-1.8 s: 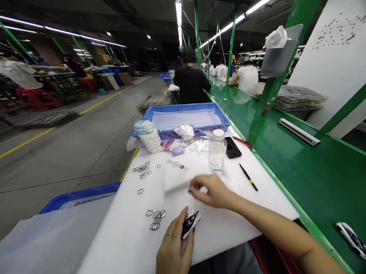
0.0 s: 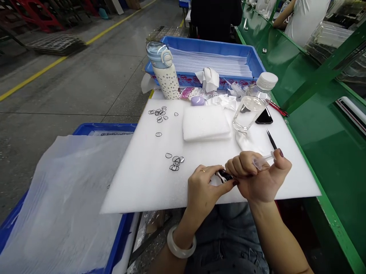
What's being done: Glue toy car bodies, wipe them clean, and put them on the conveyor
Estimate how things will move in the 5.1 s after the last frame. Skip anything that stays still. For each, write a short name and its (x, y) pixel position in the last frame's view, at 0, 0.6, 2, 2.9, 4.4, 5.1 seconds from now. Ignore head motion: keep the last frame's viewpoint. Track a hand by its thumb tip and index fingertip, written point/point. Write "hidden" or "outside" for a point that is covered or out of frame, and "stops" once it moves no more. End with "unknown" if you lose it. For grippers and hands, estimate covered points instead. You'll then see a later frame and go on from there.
black and white toy car body: (223, 176) (222, 176) (218, 165) stops
clear glue syringe: (259, 162) (259, 164) (210, 119) stops
white wiping cloth: (246, 142) (246, 142) (251, 143) (251, 146) (211, 179) (233, 168)
small oval toy car part: hidden hidden (181, 159) (187, 159) hidden (218, 175)
left hand: (233, 180)/(224, 169) (233, 179)/(224, 170) (174, 161)/(176, 153) (185, 159)/(187, 156) (213, 179)/(210, 175) (215, 178)/(212, 174)
right hand: (277, 145)/(258, 174) (283, 142)/(256, 175) (254, 128)/(255, 138) (254, 133)/(257, 141) (217, 186)/(211, 183) (238, 175)/(232, 173)

